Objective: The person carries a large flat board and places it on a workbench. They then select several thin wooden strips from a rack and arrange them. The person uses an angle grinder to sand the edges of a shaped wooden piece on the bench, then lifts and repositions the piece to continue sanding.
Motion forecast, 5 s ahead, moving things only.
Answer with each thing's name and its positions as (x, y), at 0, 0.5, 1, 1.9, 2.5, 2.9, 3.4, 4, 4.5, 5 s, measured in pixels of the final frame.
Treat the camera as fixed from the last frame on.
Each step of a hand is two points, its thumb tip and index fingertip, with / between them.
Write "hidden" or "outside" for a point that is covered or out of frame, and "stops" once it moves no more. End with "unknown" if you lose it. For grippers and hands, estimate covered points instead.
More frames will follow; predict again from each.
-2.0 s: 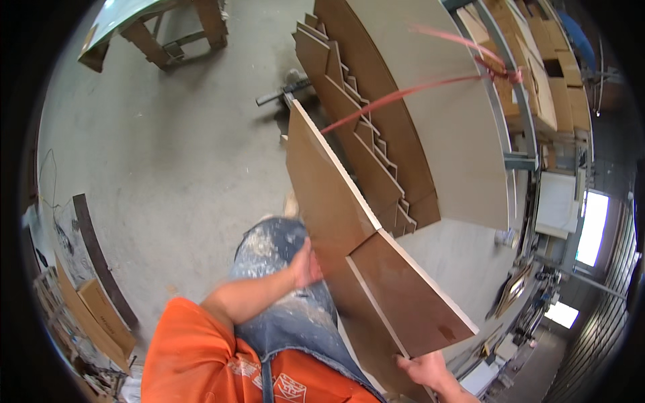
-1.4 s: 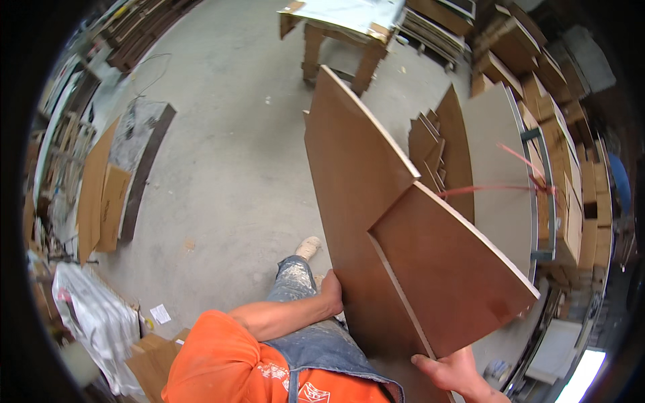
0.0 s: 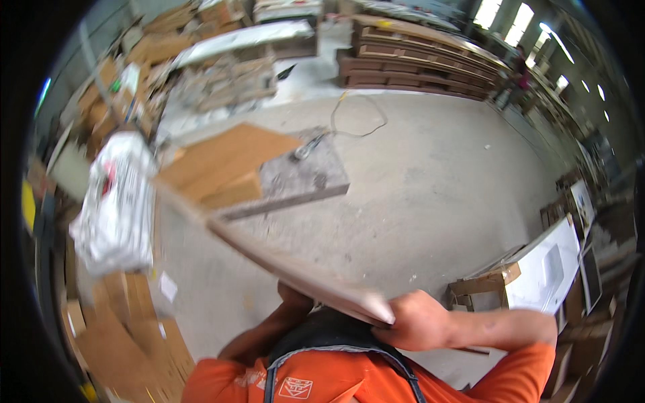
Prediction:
stacked notched brown boards: (287, 270) (433, 125) (502, 96) (537, 99) (554, 112) (558, 116) (566, 123) (568, 123) (570, 123) (577, 129)
left hand: (313, 281)/(313, 277) (346, 184)/(352, 188) (426, 130)/(429, 136) (490, 118)/(492, 122) (516, 123)/(517, 126) (527, 129)/(527, 131) (541, 135)/(541, 136) (548, 135)/(548, 136) (549, 133)/(549, 134) (558, 135)/(559, 137)
right hand: (385, 329)/(372, 309) (410, 160)/(406, 157) (464, 96)/(465, 92) (521, 96)/(522, 96) (545, 111)/(545, 110) (555, 120)/(555, 119) (565, 129)/(565, 128) (568, 127)/(569, 127) (571, 129)/(571, 128) (574, 131)/(574, 130)

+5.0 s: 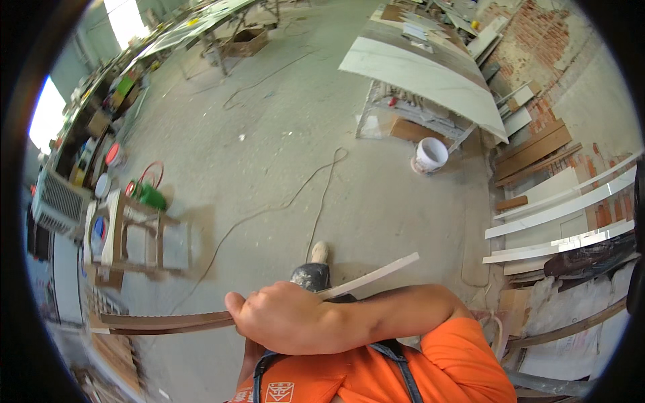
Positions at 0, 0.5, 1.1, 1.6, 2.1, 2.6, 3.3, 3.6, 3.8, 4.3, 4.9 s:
stacked notched brown boards: (242, 317) (354, 64) (373, 53) (368, 71) (371, 74) (400, 57) (416, 66) (404, 63) stops
left hand: (248, 302)/(258, 290) (293, 159)/(305, 154) (347, 117)/(354, 117) (364, 113)/(369, 114) (372, 120)/(376, 120) (352, 117)/(356, 119) (363, 100)/(365, 105) (366, 107)/(363, 114) (367, 138)/(366, 144) (377, 239)/(383, 240) (319, 271)/(323, 269)
right hand: (254, 318)/(251, 302) (353, 96)/(363, 87) (388, 67)/(395, 64) (390, 76)/(396, 76) (391, 80)/(396, 79) (421, 95)/(421, 96) (456, 147)/(453, 149) (444, 129)/(443, 131) (432, 117)/(430, 119) (373, 118)/(370, 120) (258, 174)/(258, 177)

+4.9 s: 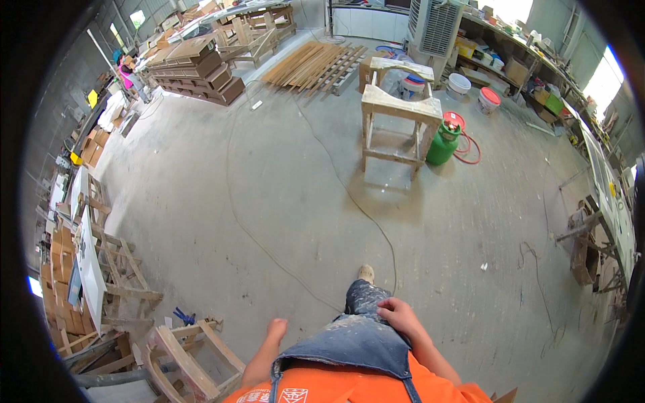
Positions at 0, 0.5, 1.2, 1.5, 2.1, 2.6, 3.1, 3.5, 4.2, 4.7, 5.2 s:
left hand: (286, 321)/(287, 325) (270, 274)/(271, 278) (240, 105)/(241, 109) (233, 93)/(233, 97) (280, 70)/(278, 68) (291, 77)/(288, 75) (289, 73)/(287, 73) (289, 72)/(287, 72) (290, 74)/(289, 73) (293, 72)/(291, 70) (294, 68)/(293, 68)
right hand: (378, 310)/(380, 305) (334, 173)/(337, 173) (295, 92)/(298, 94) (290, 70)/(292, 73) (292, 72)/(303, 71) (301, 79)/(311, 79) (281, 84)/(286, 88) (278, 87)/(283, 91) stops

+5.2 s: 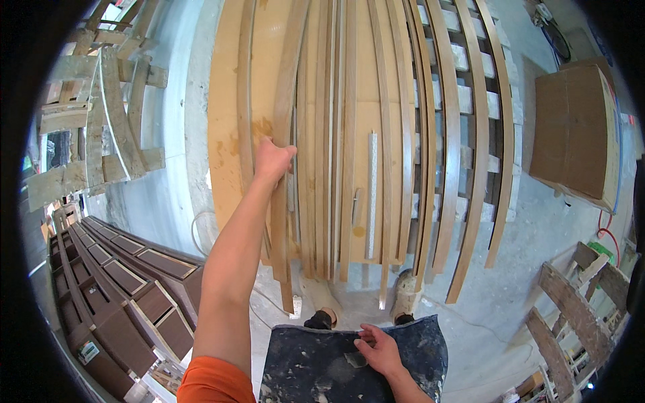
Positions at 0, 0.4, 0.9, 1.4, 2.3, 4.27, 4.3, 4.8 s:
wide light-brown wooden strip: (289, 65) (264, 74) (266, 110) (269, 151) stops
long light-brown wooden strip: (280, 146) (260, 149) (270, 167) (277, 162) stops
flat light-brown wooden strip: (245, 106) (245, 106) (245, 106) (248, 134) (257, 162) (258, 138) (258, 134) (259, 109)
left hand: (291, 151)/(278, 141) (271, 134)/(253, 127) (277, 134)/(257, 127) (258, 141)/(247, 137) (244, 145)/(224, 142) (270, 151)/(256, 139) (267, 152)/(253, 141) (277, 313)/(263, 288)

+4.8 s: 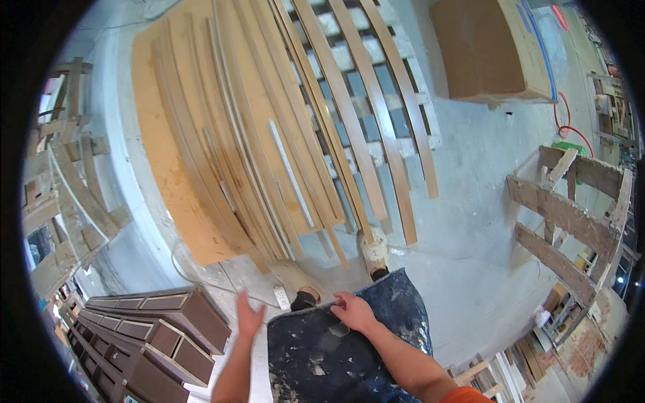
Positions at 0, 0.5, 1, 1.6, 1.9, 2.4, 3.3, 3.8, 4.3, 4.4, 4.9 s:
glossy brown wooden strip: (411, 101) (411, 101) (411, 101) (411, 101) (411, 101) (411, 101) (381, 37) (398, 44) stops
long glossy brown wooden strip: (383, 116) (383, 116) (383, 116) (383, 116) (383, 116) (383, 116) (383, 116) (342, 58) (364, 44) (364, 44) (377, 51)
narrow brown wooden strip: (326, 126) (326, 126) (326, 126) (326, 126) (326, 126) (326, 126) (326, 126) (326, 126) (326, 126) (326, 126) (295, 92)
left hand: (263, 306)/(243, 289) (326, 372)/(306, 359) (350, 373)/(333, 357) (353, 370)/(339, 355) (361, 342)/(345, 331) (404, 96)/(381, 81) (384, 45)/(366, 40) (348, 51)/(323, 48) (361, 43)/(346, 41) (361, 43)/(344, 42) (298, 103)/(278, 103)
right hand: (333, 308)/(337, 295) (395, 325)/(397, 310) (426, 316)/(429, 303) (398, 339)/(400, 322) (450, 291)/(447, 275) (467, 197)/(462, 190) (473, 185)/(465, 177) (466, 189)/(458, 181) (465, 187)/(456, 178) (465, 188)/(456, 178) (460, 196)/(452, 187)

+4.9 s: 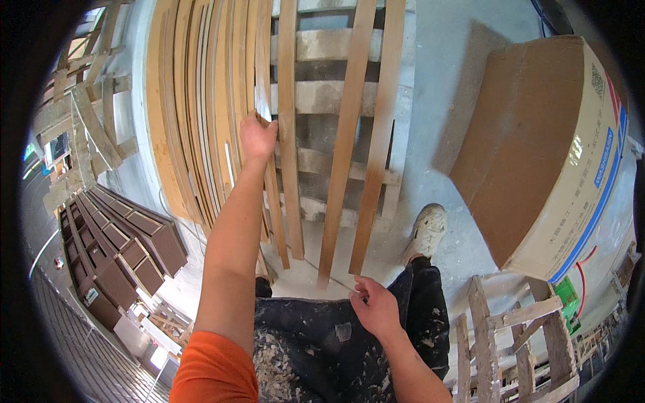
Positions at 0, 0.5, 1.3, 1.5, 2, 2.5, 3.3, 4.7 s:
medium glossy brown wooden strip: (287, 116) (287, 116) (299, 96) (317, 95) (330, 119) stops
narrow brown wooden strip: (263, 116) (267, 128) (269, 102) (269, 102) (269, 102) (276, 114) (306, 136) (306, 136)
left hand: (274, 119)/(258, 112) (275, 115)/(259, 107) (311, 99)/(291, 91) (327, 101)/(308, 90) (320, 103)/(295, 88) (286, 115)/(266, 106) (296, 122)/(268, 108) (233, 169)/(207, 165)

